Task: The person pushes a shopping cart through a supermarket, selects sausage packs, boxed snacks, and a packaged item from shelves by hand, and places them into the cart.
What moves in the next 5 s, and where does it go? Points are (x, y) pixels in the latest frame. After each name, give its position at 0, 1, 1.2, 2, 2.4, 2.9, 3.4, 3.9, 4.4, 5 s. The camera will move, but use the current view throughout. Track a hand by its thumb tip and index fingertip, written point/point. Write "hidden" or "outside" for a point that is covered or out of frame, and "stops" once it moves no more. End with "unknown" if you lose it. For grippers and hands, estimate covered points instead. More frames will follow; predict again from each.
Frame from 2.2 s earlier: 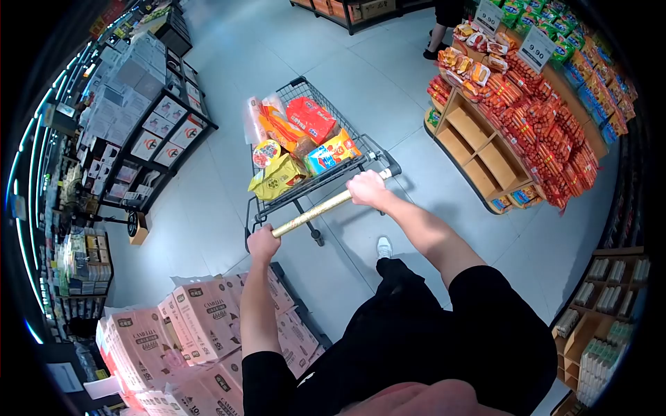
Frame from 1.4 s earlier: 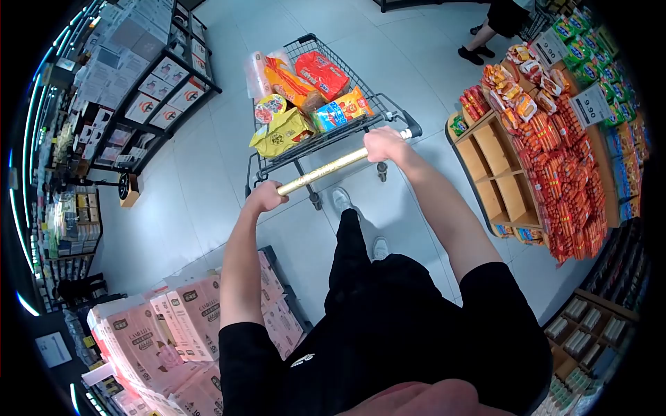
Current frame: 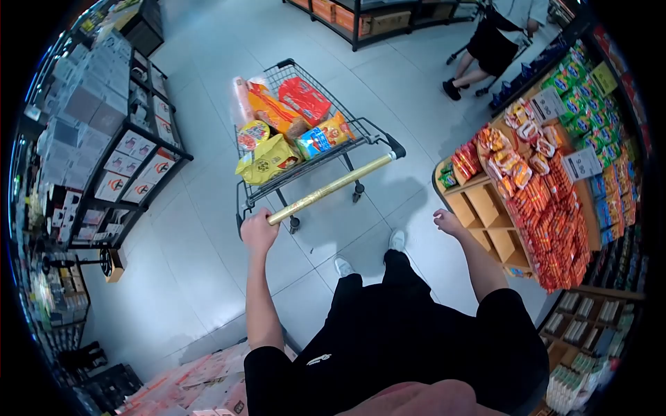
wire shopping cart with gold handle: (302, 140) (345, 110) (344, 108) (342, 110) (343, 112) (346, 109) (342, 109) (356, 112) (320, 117) (282, 133)
red twin sausage pack: hidden (468, 141) (468, 139) (467, 145) (453, 141) (454, 143) (447, 152) (430, 132) (428, 117) (284, 191)
left hand: (275, 219)/(269, 219) (353, 156)/(351, 174) (357, 155)/(355, 167) (354, 157)/(353, 169) (357, 158)/(354, 171) (361, 154)/(359, 168) (357, 158)/(354, 172) (376, 161)/(378, 171) (384, 161)/(368, 151) (264, 174)/(259, 175)
right hand: (436, 221)/(434, 216) (475, 145)/(468, 152) (474, 141)/(471, 151) (475, 145)/(476, 149) (455, 138)/(458, 143) (450, 139)/(460, 143) (444, 150)/(453, 150) (442, 123)/(440, 119) (435, 99)/(414, 102) (271, 176)/(275, 160)

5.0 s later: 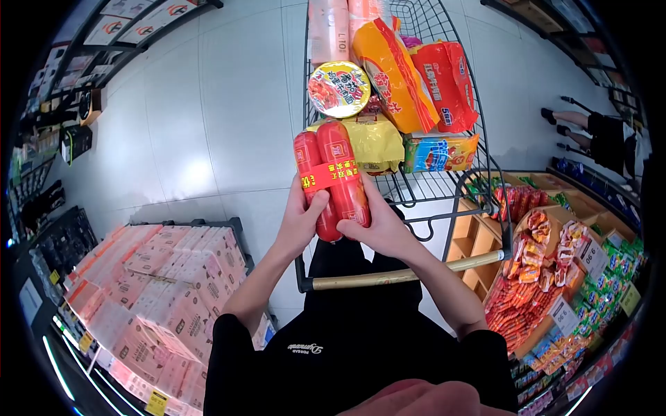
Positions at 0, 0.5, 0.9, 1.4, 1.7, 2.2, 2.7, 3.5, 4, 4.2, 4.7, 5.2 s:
wire shopping cart with gold handle: (393, 140) (398, 125) (403, 125) (418, 170) (453, 216) (462, 228) (433, 236) (473, 148) (534, 76) (541, 58) outside outside
red twin sausage pack: (332, 179) (454, 170) (439, 160) outside stops
left hand: (325, 190)/(313, 164) (399, 213)/(408, 195) (405, 224)/(411, 208) (377, 272)/(367, 273) (384, 315)/(377, 308) (366, 300)/(358, 300) (343, 300)/(338, 300) (374, 236)/(365, 235) (456, 148)/(451, 146) (478, 117)/(475, 115) (494, 15)/(489, 13) outside
right hand: (340, 225)/(353, 169) (474, 206)/(476, 162) (461, 175)/(454, 148) (490, 211)/(491, 194) (485, 272)/(486, 273) (488, 293)/(485, 293) (474, 291)/(471, 290) (503, 240)/(500, 235) (559, 176)/(553, 175) (569, 153)/(563, 155) (582, 80)/(580, 87) (577, 30)/(575, 32)

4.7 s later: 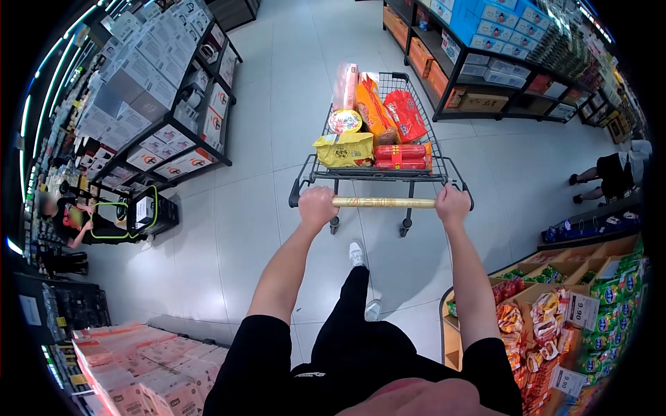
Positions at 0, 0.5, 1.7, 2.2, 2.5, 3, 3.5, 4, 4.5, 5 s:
wire shopping cart with gold handle: (377, 140) (384, 104) (401, 56) (400, 48) (398, 48) (403, 44) stops
blue snack box: outside outside outside outside outside outside (498, 0) (501, 3) (479, 1) (447, 35)
left hand: (334, 198)/(328, 200) (346, 140)/(344, 140) (405, 60)/(404, 59) (405, 44)/(402, 43) (405, 39)/(398, 38) (421, 19)/(418, 20) outside outside outside (432, 4)/(425, 9)
right hand: (444, 189)/(446, 195) (446, 131)/(447, 133) (463, 55)/(465, 58) (453, 39)/(457, 45) (451, 36)/(454, 41) (495, 1)/(494, 1) outside outside outside (466, 7)/(461, 13)

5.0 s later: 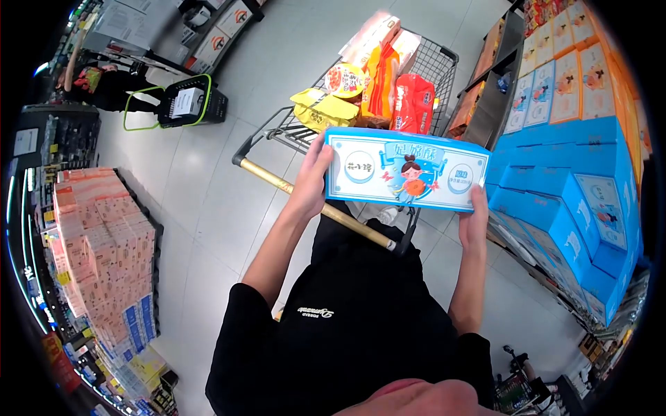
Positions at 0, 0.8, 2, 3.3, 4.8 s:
wire shopping cart with gold handle: (364, 120) (364, 120) (364, 120) (364, 120) (361, 91)
blue snack box: (406, 171) (363, 132) (322, 135) (335, 136) (401, 38)
left hand: (328, 144)/(330, 132) (267, 100)/(268, 78) (283, 94)/(283, 79) (285, 104)/(289, 83) (263, 117)/(254, 121)
right hand: (478, 183)/(470, 171) (387, 143)/(394, 133) (340, 140)/(361, 109) (381, 160)/(389, 127) (373, 173)/(371, 184)

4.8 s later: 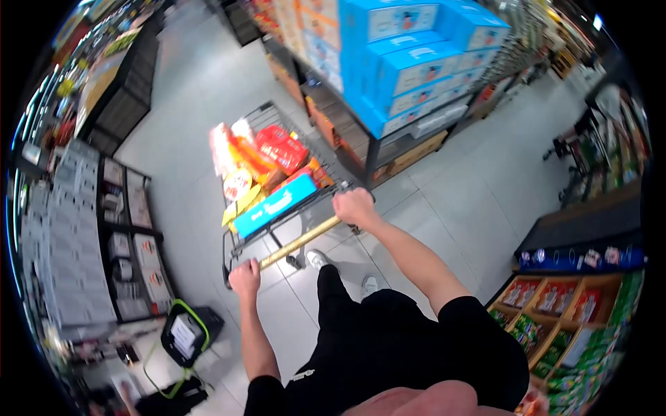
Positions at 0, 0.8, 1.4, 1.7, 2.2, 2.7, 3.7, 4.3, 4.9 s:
wire shopping cart with gold handle: (276, 187) (240, 157) (225, 132) (232, 116) (229, 105) (232, 106) (240, 107) stops
orange snack box: hidden (335, 6) (335, 6) (335, 6) (335, 6) (335, 6) (335, 6) outside (203, 53)
left hand: (253, 259)/(252, 268) (210, 207)/(210, 217) (187, 168)/(188, 176) (199, 141)/(200, 148) (198, 120)/(199, 126) (196, 113)/(196, 118) outside outside (174, 64)/(176, 66)
right hand: (335, 201)/(344, 207) (280, 156)/(288, 160) (251, 119)/(258, 123) (259, 95)/(265, 98) (256, 77)/(261, 80) (252, 74)/(256, 75) outside outside (216, 42)/(222, 33)

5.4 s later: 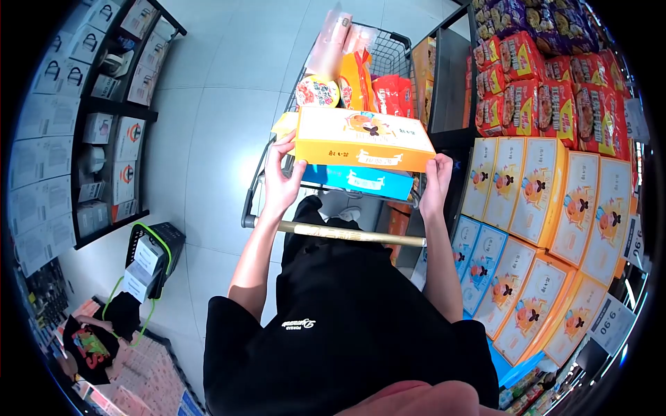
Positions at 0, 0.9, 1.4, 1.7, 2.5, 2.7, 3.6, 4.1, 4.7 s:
wire shopping cart with gold handle: (349, 140) (349, 140) (355, 133) (351, 134) (357, 120) (358, 108) (369, 43) (372, 14) outside
orange snack box: (364, 141) (360, 144) (388, 168) stops
left hand: (304, 160)/(295, 145) (316, 146)/(307, 134) (315, 200)/(309, 188) (313, 265)/(296, 253) (307, 236)/(297, 232) (310, 226)/(300, 223) (320, 90)/(315, 89) (326, 31)/(322, 30) outside
right hand: (430, 158)/(434, 155) (413, 160)/(422, 154) (431, 238)/(436, 232) (402, 274)/(414, 266) (422, 255)/(419, 247) (426, 245)/(423, 237) (446, 132)/(441, 127) (444, 74)/(441, 71) (454, 15)/(451, 16)

